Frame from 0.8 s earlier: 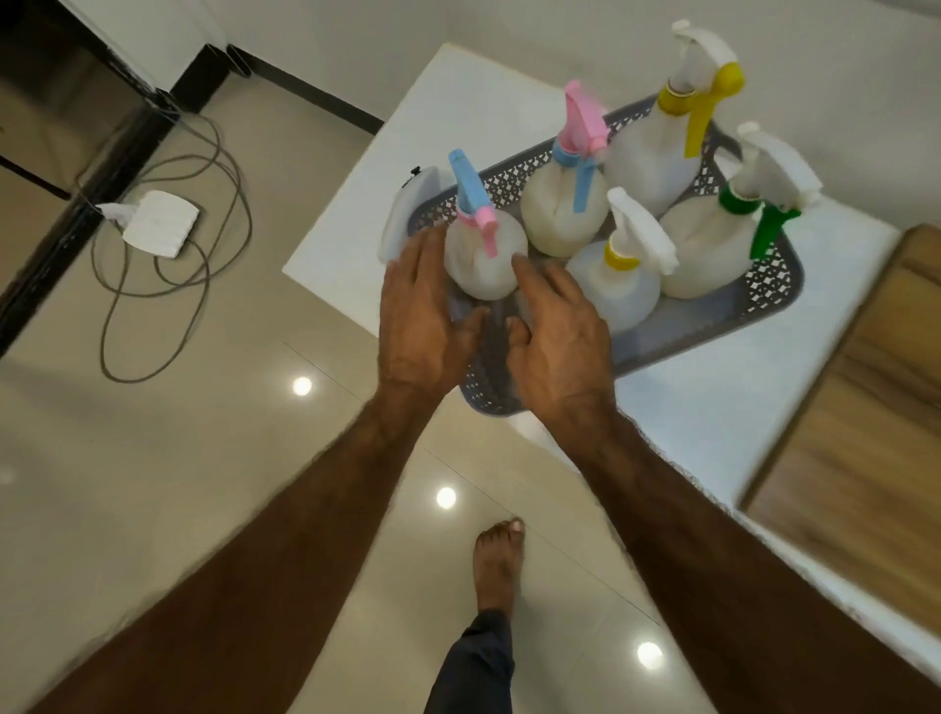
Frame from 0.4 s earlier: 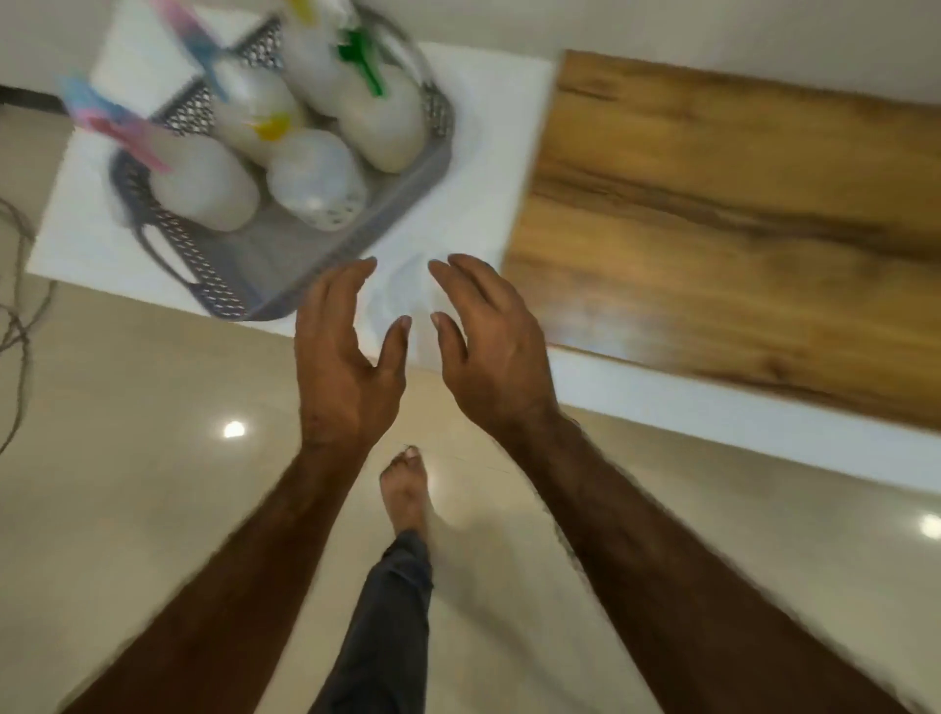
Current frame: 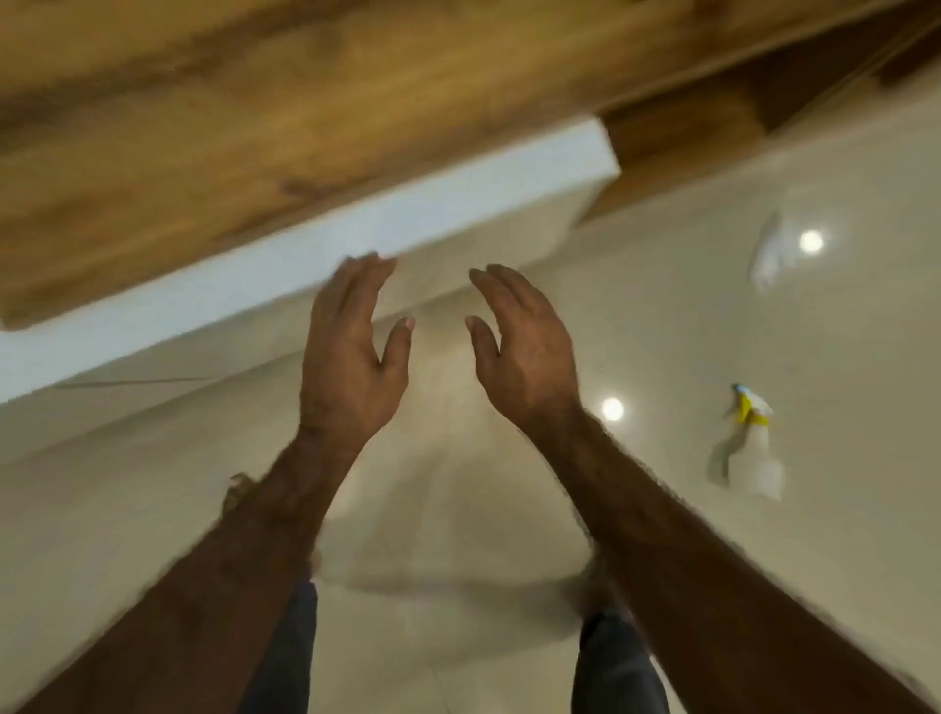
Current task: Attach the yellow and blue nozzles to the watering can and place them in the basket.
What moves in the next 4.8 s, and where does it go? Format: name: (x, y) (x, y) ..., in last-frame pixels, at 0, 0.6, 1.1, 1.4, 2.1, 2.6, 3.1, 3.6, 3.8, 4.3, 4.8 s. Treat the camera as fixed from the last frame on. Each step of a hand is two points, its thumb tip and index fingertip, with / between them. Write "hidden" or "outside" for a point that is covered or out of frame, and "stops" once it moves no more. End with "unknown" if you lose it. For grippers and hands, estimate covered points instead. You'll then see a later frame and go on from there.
spray bottle with yellow trigger and blue tip: (756, 453) (756, 453) (759, 458) (744, 435) (618, 202) outside outside outside outside outside outside
left hand: (418, 318)/(403, 265) (716, 450)/(716, 415) (766, 460)/(734, 442) (750, 442)/(721, 430) (637, 263)/(570, 212) outside outside outside outside outside outside
right hand: (494, 323)/(497, 282) (735, 464)/(744, 444) (783, 472)/(785, 467) (763, 451)/(762, 446) (574, 272)/(667, 204) outside outside outside outside outside outside

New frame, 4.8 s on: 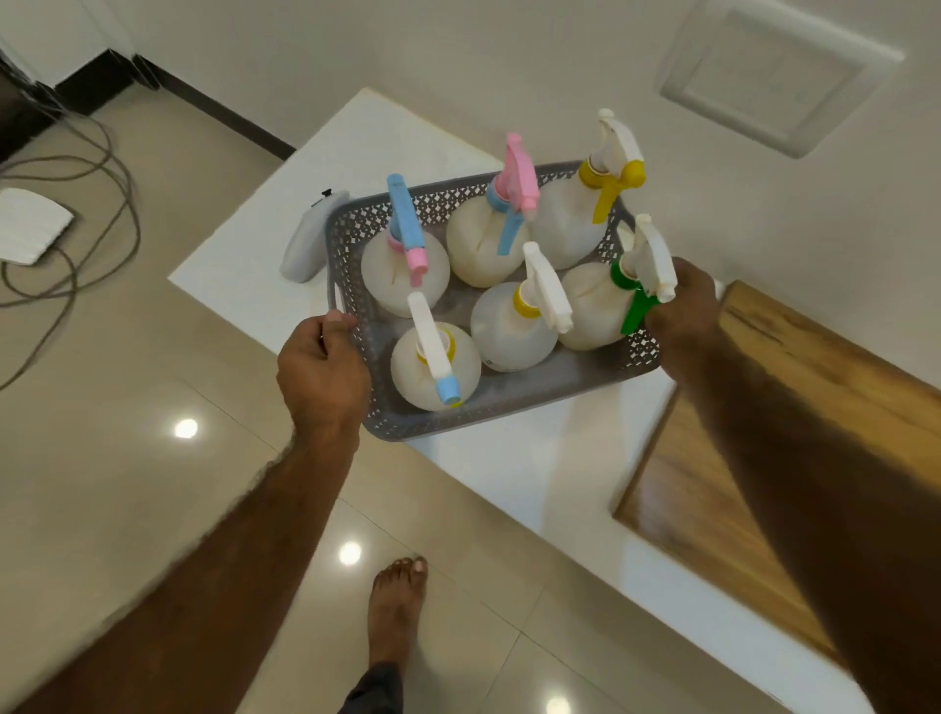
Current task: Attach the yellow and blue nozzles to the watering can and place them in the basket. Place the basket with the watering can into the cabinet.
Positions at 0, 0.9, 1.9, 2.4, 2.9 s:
spray bottle with yellow trigger and blue tip: (435, 361) outside outside outside (934, 694)
gray perforated plastic basket: (493, 302) outside outside outside outside
left hand: (331, 313)/(361, 321) outside outside outside outside
right hand: (651, 286)/(633, 293) outside outside outside outside

